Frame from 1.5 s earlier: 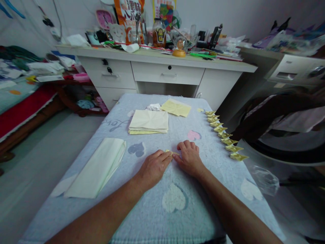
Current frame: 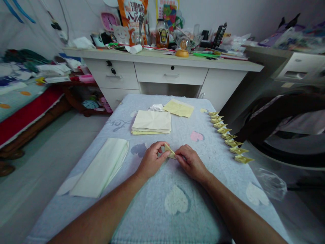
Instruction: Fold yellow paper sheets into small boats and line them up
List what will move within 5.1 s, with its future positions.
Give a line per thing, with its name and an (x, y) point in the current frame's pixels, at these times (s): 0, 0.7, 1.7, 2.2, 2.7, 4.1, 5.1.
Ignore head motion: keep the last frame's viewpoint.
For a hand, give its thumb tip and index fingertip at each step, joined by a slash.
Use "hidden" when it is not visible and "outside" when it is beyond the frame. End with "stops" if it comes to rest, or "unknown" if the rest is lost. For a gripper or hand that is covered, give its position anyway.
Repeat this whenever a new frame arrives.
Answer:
left hand: (169, 152)/(169, 146) (170, 156)/(169, 152) (175, 163)/(172, 156) (174, 161)/(170, 154) (170, 153)/(168, 149) (176, 161)/(171, 160) (170, 154)/(169, 150)

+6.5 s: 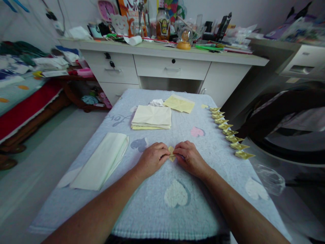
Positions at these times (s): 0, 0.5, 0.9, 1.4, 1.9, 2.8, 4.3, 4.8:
left hand: (169, 156)/(171, 157) (168, 154)/(169, 157) (166, 153)/(168, 154) (167, 151)/(167, 154) (169, 154)/(169, 152) (168, 152)/(167, 154) (168, 148)/(173, 149) (168, 151)/(173, 149)
right hand: (176, 156)/(172, 156) (174, 155)/(173, 156) (175, 152)/(175, 153) (175, 150)/(177, 152) (174, 151)/(176, 152) (175, 151)/(175, 153) (174, 150)/(177, 152) (175, 150)/(178, 151)

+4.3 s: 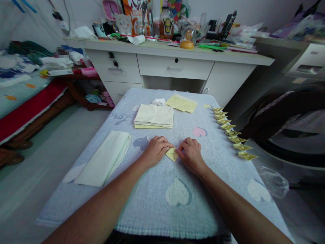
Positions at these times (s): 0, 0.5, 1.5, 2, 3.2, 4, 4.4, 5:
small folded yellow paper: (172, 154) (173, 155) (173, 155) (172, 155) (172, 154) (173, 155) (175, 148) (177, 151)
left hand: (170, 148)/(175, 148) (170, 151)/(175, 149) (171, 150)/(173, 151) (169, 151)/(166, 153) (167, 152)/(167, 149) (169, 152)/(172, 148) (172, 148)/(170, 148) (171, 151)/(174, 151)
right hand: (176, 149)/(179, 152) (177, 150)/(180, 150) (176, 151)/(174, 153) (174, 151)/(174, 153) (174, 151)/(176, 146) (176, 153)/(177, 151) (176, 153)/(178, 148) (182, 154)/(178, 151)

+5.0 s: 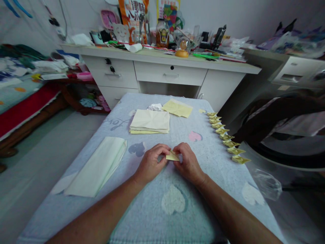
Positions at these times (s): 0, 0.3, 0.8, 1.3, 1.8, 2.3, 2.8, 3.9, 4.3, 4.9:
left hand: (166, 157)/(170, 157) (169, 159)/(171, 158) (169, 165)/(169, 165) (167, 163)/(168, 165) (168, 162)/(168, 165) (166, 160)/(165, 163) (164, 159)/(163, 161) (162, 156)/(164, 156) (167, 158)/(171, 157) (167, 158)/(170, 157)
right hand: (177, 159)/(174, 156) (178, 159)/(173, 158) (177, 162)/(173, 161) (174, 161)/(171, 162) (172, 161)/(169, 162) (173, 159)/(174, 159) (173, 157)/(175, 158) (172, 156)/(175, 158) (173, 156)/(175, 157) (171, 156)/(174, 155)

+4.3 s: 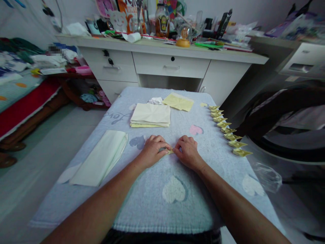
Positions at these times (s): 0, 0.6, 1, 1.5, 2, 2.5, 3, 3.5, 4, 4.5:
small folded yellow paper: (169, 151) (169, 151) (169, 151) (169, 151) (170, 150) (171, 149) stops
left hand: (168, 151)/(172, 150) (168, 151)/(171, 150) (168, 152)/(171, 150) (166, 153)/(171, 149) (166, 152)/(169, 145) (169, 151)/(168, 153) (171, 153)/(167, 154) (170, 149)/(165, 154) stops

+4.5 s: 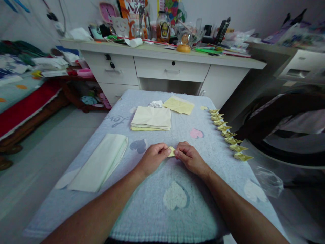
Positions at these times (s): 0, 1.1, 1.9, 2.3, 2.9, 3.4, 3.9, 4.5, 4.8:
left hand: (171, 150)/(166, 156) (172, 152)/(168, 156) (170, 152)/(168, 155) (170, 153)/(169, 147) (175, 156)/(173, 150) (175, 157)/(172, 149) (173, 151)/(173, 147) (173, 155)/(170, 144) (174, 156)/(171, 152)
right hand: (173, 150)/(178, 160) (171, 153)/(174, 157) (170, 155)/(172, 160) (172, 153)/(176, 160) (171, 155)/(175, 156) (175, 153)/(178, 149) (176, 155)/(171, 151) (175, 152)/(175, 148) (173, 153)/(175, 158)

